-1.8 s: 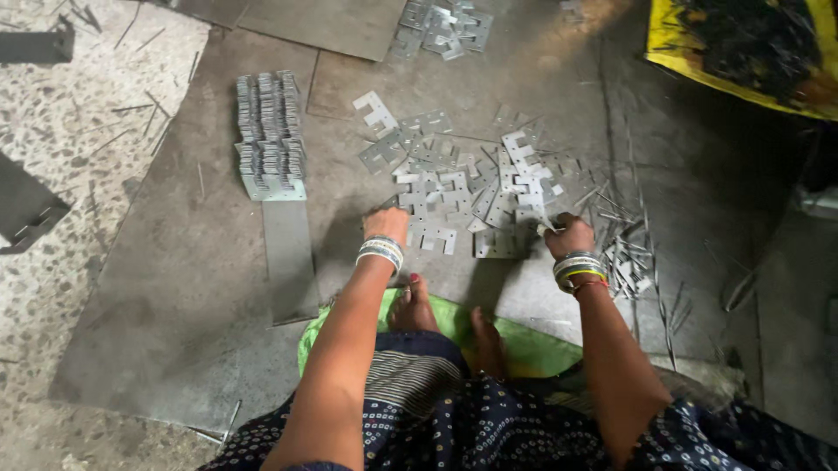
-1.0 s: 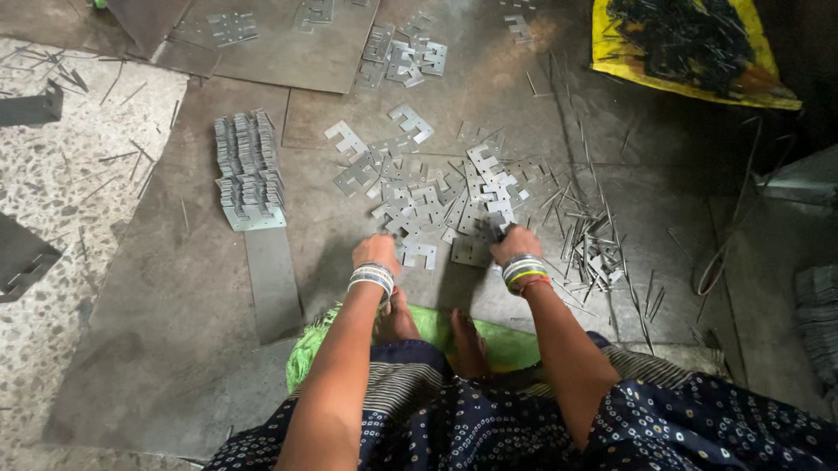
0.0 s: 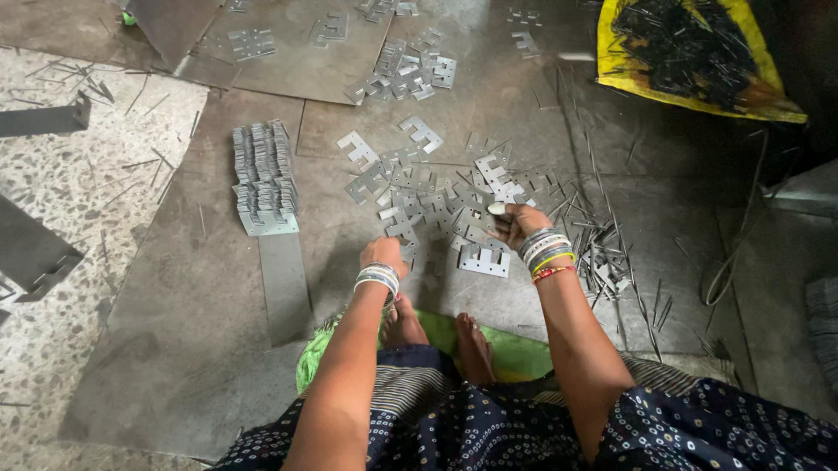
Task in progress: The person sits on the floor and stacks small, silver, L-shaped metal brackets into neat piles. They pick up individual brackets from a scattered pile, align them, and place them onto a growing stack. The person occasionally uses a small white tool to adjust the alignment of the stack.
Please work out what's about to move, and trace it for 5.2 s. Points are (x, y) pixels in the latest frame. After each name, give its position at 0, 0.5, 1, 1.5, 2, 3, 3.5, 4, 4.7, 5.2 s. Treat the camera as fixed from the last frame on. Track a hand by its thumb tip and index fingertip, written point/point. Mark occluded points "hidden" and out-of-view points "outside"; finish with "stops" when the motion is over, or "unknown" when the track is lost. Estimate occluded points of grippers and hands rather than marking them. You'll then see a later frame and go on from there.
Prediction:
bunch of silver E-shaped metal plates: hidden hidden (400, 219) (397, 209) (397, 205) (402, 226) (413, 240) stops
silver E-shaped metal plate: (484, 259) (484, 259) (484, 259) (484, 259) (484, 259) (484, 259) (465, 246) (405, 229) hidden hidden
left hand: (401, 265)/(395, 253) (387, 247)/(382, 244) (391, 213)/(392, 215) (378, 208)/(384, 206) (391, 201)/(394, 196) (385, 206)/(397, 198) (405, 225)/(414, 223) (385, 213)/(421, 216) (390, 215)/(421, 219) (407, 222)/(409, 219)
right hand: (500, 208)/(496, 206) (521, 214)/(512, 215) (528, 222)/(521, 219) (503, 214)/(499, 209) (475, 197)/(472, 184) (485, 251)/(483, 242) (476, 238)/(481, 229) (492, 235)/(491, 199) (484, 224)/(485, 212) (485, 210)/(489, 203)

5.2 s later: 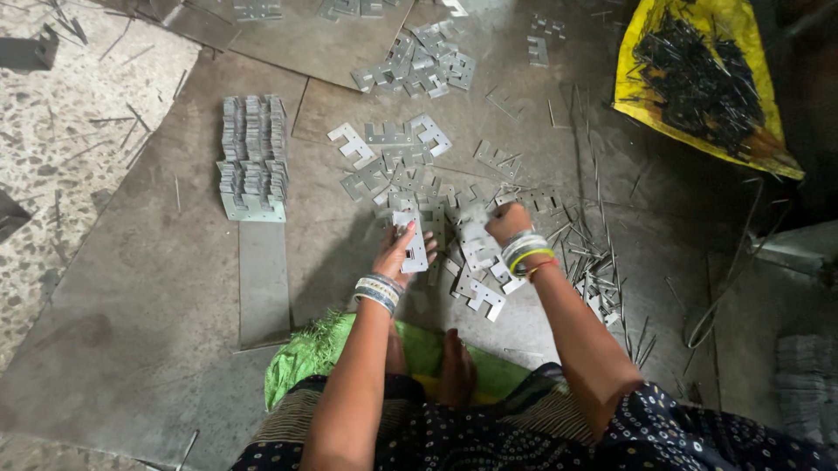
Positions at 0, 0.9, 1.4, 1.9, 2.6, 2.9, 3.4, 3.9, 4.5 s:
bunch of silver E-shaped metal plates: (411, 242) (419, 242) (421, 239) (420, 252) (406, 252) (417, 260) (412, 257) (408, 258) (420, 266)
left hand: (413, 227)/(413, 223) (394, 216)/(418, 222) (409, 224)/(418, 219) (402, 221)/(420, 232) (407, 236)/(413, 238) (413, 246)/(409, 246) (375, 233)/(408, 241) (385, 232)/(413, 236) (386, 232)/(430, 244)
right hand: (490, 223)/(494, 216) (485, 238)/(484, 220) (514, 263)/(519, 248) (468, 237)/(461, 223) (459, 272)/(470, 249) (445, 267)/(443, 245) (446, 253)/(445, 245) (468, 254)/(477, 245) (491, 270)/(469, 256)

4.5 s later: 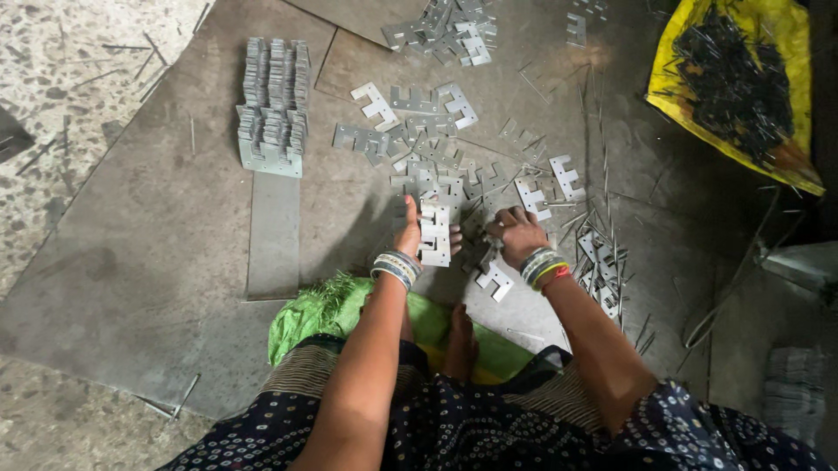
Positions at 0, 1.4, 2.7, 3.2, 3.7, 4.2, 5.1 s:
bunch of silver E-shaped metal plates: (435, 235) (448, 239) (429, 227) (432, 228) (428, 209) (439, 223) (428, 238)
silver E-shaped metal plate: hidden hidden (477, 261) (478, 234) (464, 241) (475, 217) (428, 238)
left hand: (405, 198)/(447, 215) (420, 201)/(439, 220) (416, 192)/(445, 210) (436, 200)/(425, 205) (456, 201)/(426, 198) (401, 192)/(438, 202) (422, 197)/(444, 218)
right hand: (507, 247)/(485, 232) (531, 236)/(535, 221) (481, 281)/(493, 250) (487, 232)/(492, 226) (474, 238)/(477, 226) (489, 220)/(489, 204) (507, 246)/(503, 219)

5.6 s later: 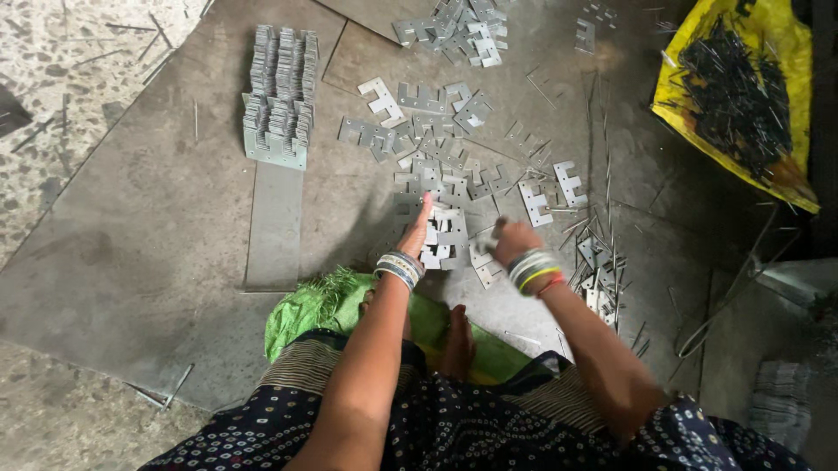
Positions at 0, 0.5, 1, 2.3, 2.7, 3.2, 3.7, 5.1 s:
bunch of silver E-shaped metal plates: (443, 238) (444, 235) (441, 232) (437, 225) (439, 225) (442, 225) (432, 225) (448, 228)
silver E-shaped metal plate: (534, 203) (534, 203) (534, 203) (534, 203) (536, 193) (507, 209) (436, 221) hidden
silver E-shaped metal plate: (487, 267) (471, 234) (454, 201) hidden hidden hidden hidden hidden
left hand: (425, 196)/(433, 207) (433, 200)/(451, 208) (416, 187)/(428, 206) (442, 203)/(440, 203) (432, 193)/(444, 207) (443, 205)/(445, 209) (397, 191)/(436, 204) (451, 213)/(448, 208)
right hand: (483, 247)/(499, 230) (498, 251)/(501, 238) (492, 217)/(487, 200) (496, 199)/(496, 187) (529, 212)/(541, 200) (515, 204)/(518, 197) (559, 202)/(573, 190) (555, 240)/(540, 219)

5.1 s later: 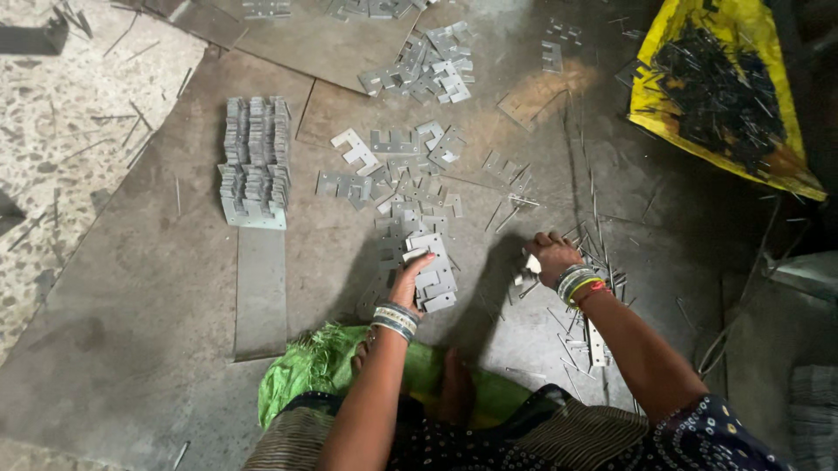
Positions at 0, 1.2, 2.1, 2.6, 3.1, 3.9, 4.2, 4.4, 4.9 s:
bunch of silver E-shaped metal plates: (429, 271) (419, 267) (416, 268) (414, 264) (412, 266) (420, 267) (436, 282) (444, 295) (444, 293)
left hand: (430, 256)/(428, 250) (403, 242)/(423, 246) (388, 239)/(416, 243) (391, 237)/(414, 243) (386, 237)/(412, 240) (404, 239)/(427, 246) (431, 252)/(445, 261) stops
right hand: (544, 269)/(527, 248) (514, 265)/(512, 239) (518, 279)/(519, 248) (513, 267)/(514, 257) (554, 267)/(562, 270) (574, 305)/(584, 302) (522, 271)/(518, 268) (476, 276)/(460, 256) (581, 288)/(589, 277)

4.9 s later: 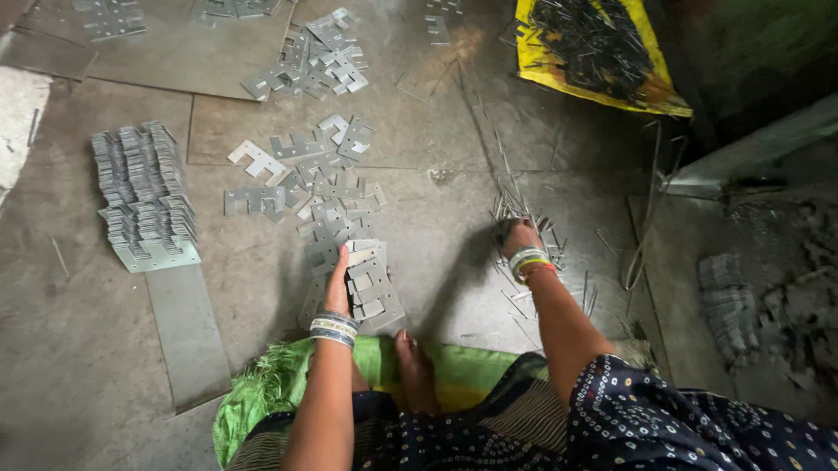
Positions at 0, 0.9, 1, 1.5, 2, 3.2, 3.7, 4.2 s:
bunch of silver E-shaped metal plates: (372, 284) (361, 275) (362, 271) (340, 267) (295, 281) (301, 283) (310, 278) (315, 277)
silver E-shaped metal plate: hidden (440, 205) (414, 212) (336, 261) hidden hidden hidden hidden
silver E-shaped metal plate: hidden hidden hidden hidden hidden (344, 203) (298, 265) hidden
left hand: (341, 246)/(372, 252) (345, 249)/(367, 250) (340, 246)/(361, 242) (289, 242)/(319, 233) (232, 272)/(286, 254) (236, 281)/(293, 258) (271, 264)/(301, 255) (269, 264)/(312, 252)
right hand: (508, 240)/(513, 228) (461, 200)/(451, 188) (433, 202)/(424, 197) (368, 248)/(351, 238) (342, 247)/(353, 224) (350, 210)/(349, 198) (367, 259)/(388, 229) (366, 237)/(378, 218)

